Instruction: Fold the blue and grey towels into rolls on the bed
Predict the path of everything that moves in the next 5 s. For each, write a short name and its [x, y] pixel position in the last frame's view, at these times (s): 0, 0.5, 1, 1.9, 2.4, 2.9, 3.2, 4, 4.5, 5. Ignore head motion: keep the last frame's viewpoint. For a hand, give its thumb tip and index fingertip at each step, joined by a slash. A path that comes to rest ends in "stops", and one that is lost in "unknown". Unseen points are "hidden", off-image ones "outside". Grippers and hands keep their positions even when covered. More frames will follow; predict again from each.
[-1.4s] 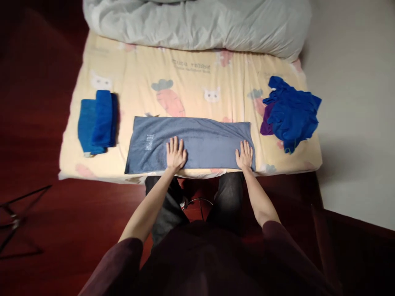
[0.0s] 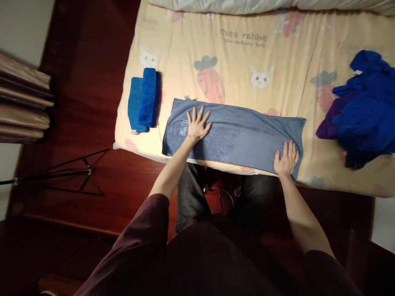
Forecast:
grey-blue towel with white lettering: [233, 136] [231, 137] [223, 137] [222, 136] [219, 137] [218, 136] [218, 136] [222, 134] [221, 134] [225, 135]
left hand: [213, 123]/[210, 111] [190, 114]/[185, 104] [197, 120]/[193, 108] [198, 120]/[193, 109] [199, 120]/[193, 109] [199, 120]/[194, 109] [199, 120]/[194, 108] [201, 120]/[195, 109] [201, 120]/[195, 109] [195, 128]/[193, 117]
right hand: [279, 153]/[286, 142] [278, 153]/[285, 142] [284, 149]/[284, 140] [299, 108]/[297, 109] [258, 126]/[265, 111] [287, 116]/[291, 106] [302, 119]/[304, 111] [301, 159]/[302, 153] [299, 167]/[298, 169] [278, 143]/[284, 132]

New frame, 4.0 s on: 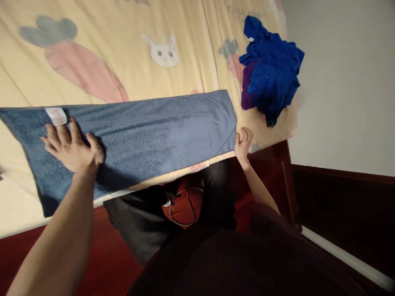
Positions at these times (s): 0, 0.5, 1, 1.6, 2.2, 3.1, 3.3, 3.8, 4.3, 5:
grey-blue towel with white lettering: [143, 141] [142, 141] [150, 139] [162, 136] [158, 137] [156, 138] [157, 136] [154, 135] [156, 135] [158, 140]
left hand: [95, 134]/[72, 117] [95, 134]/[73, 117] [93, 148]/[81, 131] [58, 184]/[54, 163] [50, 122]/[58, 118] [90, 105]/[88, 104] [87, 99]/[82, 101] [82, 96]/[69, 95] [55, 119]/[19, 105] [87, 206]/[65, 196]
right hand: [237, 134]/[237, 128] [239, 141]/[239, 143] [214, 127]/[215, 113] [216, 112]/[217, 100] [211, 104]/[212, 92] [194, 89]/[196, 91] [194, 89]/[197, 91] [191, 86]/[193, 86] [211, 96]/[214, 89] [227, 145]/[230, 133]

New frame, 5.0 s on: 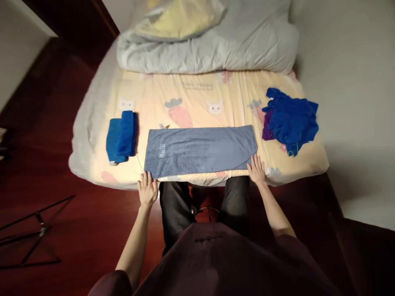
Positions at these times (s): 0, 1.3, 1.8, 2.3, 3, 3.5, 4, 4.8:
grey-blue towel with white lettering: [201, 151] [200, 152] [200, 152] [201, 152] [201, 152] [198, 149] [185, 123] [205, 155]
left hand: [156, 181]/[149, 172] [206, 173]/[207, 173] [206, 170]/[207, 170] [203, 173]/[205, 170] [204, 172]/[203, 175] [170, 161]/[170, 166] [112, 93]/[106, 91] [128, 118]/[116, 107]
right hand: [248, 165]/[252, 156] [207, 137]/[203, 136] [202, 133]/[199, 130] [197, 127]/[200, 128] [201, 124]/[201, 123] [205, 107]/[208, 110] [240, 89]/[241, 79] [281, 137]/[275, 121]

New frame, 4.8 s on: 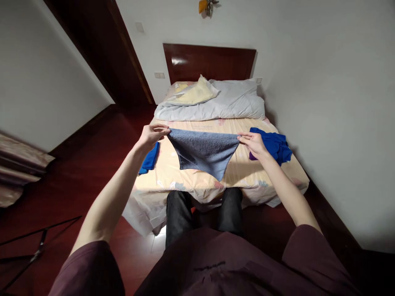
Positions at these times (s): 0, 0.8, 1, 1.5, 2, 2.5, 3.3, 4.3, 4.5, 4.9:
grey-blue towel with white lettering: [204, 150] [203, 130] [203, 132] [204, 166] [205, 167] [204, 169] [204, 171] [204, 167] stops
left hand: [173, 131]/[167, 129] [182, 120]/[177, 116] [180, 136]/[175, 132] [186, 184]/[181, 181] [183, 186]/[180, 185] [188, 173]/[184, 173] [187, 152]/[187, 153] [197, 155]/[196, 150] [197, 157]/[194, 151] [202, 160]/[200, 153]
right hand: [236, 138]/[237, 134] [228, 125]/[229, 124] [229, 140]/[231, 140] [224, 180]/[227, 182] [226, 182]/[231, 184] [222, 173]/[226, 174] [217, 151]/[219, 152] [208, 156]/[208, 151] [211, 157]/[212, 150] [205, 163]/[205, 154]

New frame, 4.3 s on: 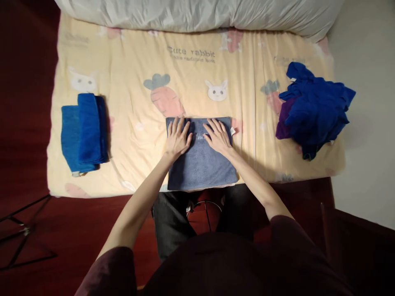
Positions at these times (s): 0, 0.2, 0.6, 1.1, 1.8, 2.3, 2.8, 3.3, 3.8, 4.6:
left hand: [188, 133]/[185, 121] [187, 135]/[181, 121] [197, 141]/[193, 127] [194, 151]/[190, 136] [182, 182]/[179, 168] [185, 145]/[180, 131] [175, 130]/[169, 118] [180, 198]/[182, 185] [173, 191]/[182, 185] [172, 184]/[173, 179]
right hand: [208, 134]/[207, 122] [213, 133]/[214, 119] [202, 146]/[202, 129] [207, 154]/[208, 138] [221, 175]/[225, 161] [214, 141]/[214, 130] [220, 129]/[222, 119] [232, 188]/[227, 179] [237, 183]/[226, 176] [234, 178]/[230, 174]

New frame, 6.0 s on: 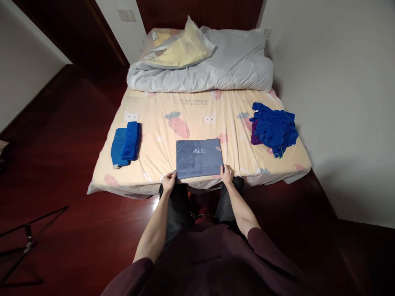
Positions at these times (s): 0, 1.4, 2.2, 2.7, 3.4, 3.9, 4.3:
left hand: [176, 171]/[176, 175] [183, 180]/[186, 172] [176, 180]/[182, 173] [179, 174]/[179, 172] stops
right hand: [221, 166]/[221, 167] [219, 174]/[215, 169] [223, 172]/[216, 168] [221, 170]/[221, 169] unknown

